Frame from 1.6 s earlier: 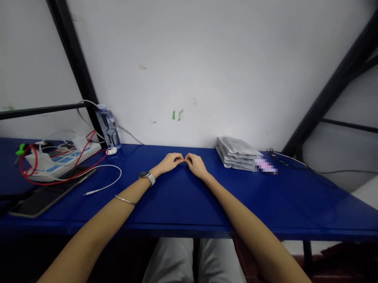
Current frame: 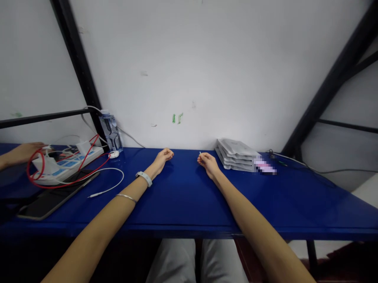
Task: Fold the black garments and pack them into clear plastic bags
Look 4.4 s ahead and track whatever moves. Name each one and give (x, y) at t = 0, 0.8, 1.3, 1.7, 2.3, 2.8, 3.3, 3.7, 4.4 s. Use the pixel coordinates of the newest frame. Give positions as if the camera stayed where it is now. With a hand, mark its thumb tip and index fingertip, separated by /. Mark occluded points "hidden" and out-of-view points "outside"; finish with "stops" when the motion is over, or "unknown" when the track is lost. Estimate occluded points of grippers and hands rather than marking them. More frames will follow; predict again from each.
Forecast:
frosted plastic bag: (237, 147) (237, 147) (237, 147) (237, 147) (233, 145) (182, 155) (187, 159) (186, 158) (185, 154)
left hand: (174, 154)/(173, 156) (156, 156)/(152, 148) (167, 160)/(169, 157) (167, 160)/(168, 156) (167, 160)/(168, 156) (164, 159)/(160, 143) (182, 163)/(185, 161) (185, 165)/(185, 165) (170, 156)/(170, 157)
right hand: (196, 154)/(196, 158) (193, 160)/(192, 159) (160, 148)/(161, 135) (207, 151)/(205, 138) (228, 153)/(230, 149) (202, 159)/(191, 154) (198, 167)/(196, 168) (196, 165)/(194, 168) (205, 162)/(199, 159)

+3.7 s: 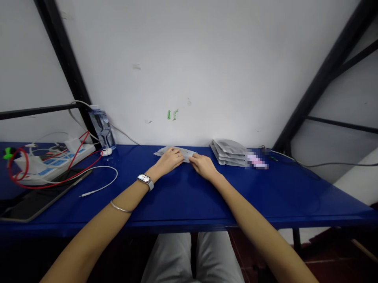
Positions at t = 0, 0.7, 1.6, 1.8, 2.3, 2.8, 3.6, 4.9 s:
frosted plastic bag: (182, 154) (182, 151) (184, 153) (181, 157) (153, 151) (139, 152) stops
black garment: hidden hidden hidden (188, 161) (192, 159) (199, 161) (188, 165) (182, 163)
left hand: (182, 161)/(181, 161) (166, 153)/(166, 154) (182, 161)/(183, 159) (177, 164)/(185, 153) (144, 160)/(151, 156) (148, 162)/(149, 147) (179, 168)/(178, 162) (153, 162)/(156, 160)
right hand: (192, 161)/(191, 164) (202, 158)/(195, 155) (187, 160)/(186, 156) (192, 159)/(184, 157) (205, 155)/(196, 151) (208, 152)/(200, 153) (195, 159)/(186, 150) (208, 155)/(203, 156)

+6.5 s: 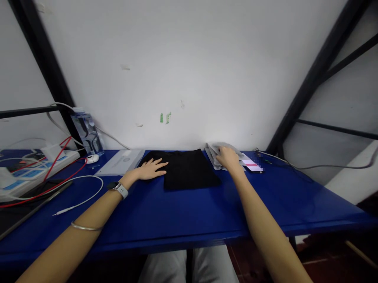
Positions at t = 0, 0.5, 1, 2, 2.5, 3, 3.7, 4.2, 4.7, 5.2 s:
frosted plastic bag: (222, 149) (189, 138) (172, 158) (170, 162) (165, 160) (161, 158) (148, 146) (119, 163) (108, 165) (108, 165)
black garment: hidden hidden hidden hidden (171, 154) (173, 160) (206, 127) (197, 147) (181, 150) (175, 160)
left hand: (166, 172)/(167, 163) (169, 155)/(166, 135) (167, 156)/(169, 153) (152, 153)/(153, 154) (150, 149)/(152, 149) (157, 152)/(160, 151) (125, 137)/(123, 146) (121, 157)/(126, 157) (147, 160)/(152, 147) (169, 167)/(172, 154)
right hand: (219, 155)/(218, 153) (206, 142)/(201, 142) (186, 156)/(187, 155) (195, 157)/(194, 160) (188, 158)/(182, 158) (175, 164)/(174, 156) (204, 135)/(206, 128) (198, 147)/(200, 144) (188, 153)/(188, 148) (185, 160)/(175, 157)

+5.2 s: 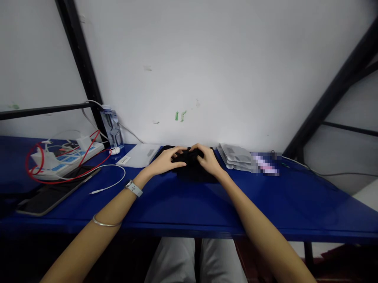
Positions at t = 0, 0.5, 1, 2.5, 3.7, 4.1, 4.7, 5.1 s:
black garment: (189, 156) (186, 157) (192, 168) (205, 153) (197, 163) stops
left hand: (185, 162)/(188, 150) (168, 158)/(170, 146) (182, 168)/(187, 161) (158, 119)/(159, 110) (185, 169)/(189, 165) (184, 170)/(190, 165) (185, 169)/(190, 165) (185, 166)/(188, 165)
right hand: (200, 157)/(191, 154) (210, 161)/(203, 160) (201, 191)/(198, 179) (245, 108)/(245, 104) (163, 198)/(155, 183) (164, 198)/(157, 184) (165, 204)/(155, 193) (207, 153)/(205, 141)

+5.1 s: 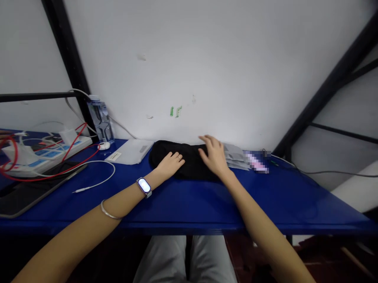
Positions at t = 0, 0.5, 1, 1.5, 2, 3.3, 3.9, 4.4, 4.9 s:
frosted plastic bag: (234, 152) (228, 151) (219, 134) (181, 156) (180, 157) (186, 155) (190, 159) (192, 161) (186, 156)
left hand: (179, 164)/(182, 162) (175, 164)/(181, 163) (182, 159)/(193, 153) (187, 164)/(190, 163) (196, 172)/(197, 171) (162, 151)/(166, 151) (173, 157)/(177, 155) stops
right hand: (201, 150)/(200, 139) (226, 157)/(227, 152) (227, 147)/(222, 140) (199, 169)/(198, 166) (199, 171)/(203, 177) (205, 167)/(202, 163) (176, 182)/(167, 177) (146, 198)/(129, 191) (196, 167)/(189, 167)

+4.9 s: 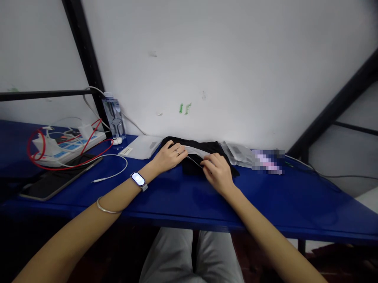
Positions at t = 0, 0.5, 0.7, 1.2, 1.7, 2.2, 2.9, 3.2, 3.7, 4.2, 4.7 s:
frosted plastic bag: (196, 153) (196, 152) (194, 151) (195, 154) (184, 142) (143, 134) (148, 145) stops
black garment: (196, 159) (197, 160) (199, 162) (200, 161) (223, 144) (227, 139) (209, 147) (201, 147) (210, 146) (196, 139) (210, 135)
left hand: (184, 155)/(186, 153) (186, 156)/(184, 154) (188, 159)/(187, 158) (187, 162)/(191, 156) (172, 143)/(179, 141) (134, 138)/(143, 132) (183, 151)/(188, 134) (184, 154)/(184, 149) (197, 152)/(207, 148) (189, 109)/(194, 103) (166, 95)/(170, 101)
right hand: (205, 164)/(199, 163) (202, 168)/(203, 159) (201, 167)/(204, 157) (202, 161)/(200, 157) (224, 145)/(222, 138) (228, 147)/(228, 145) (208, 147)/(207, 146) (208, 151)/(207, 146) (220, 139)/(218, 141) (206, 158)/(208, 143) (224, 135)/(220, 132)

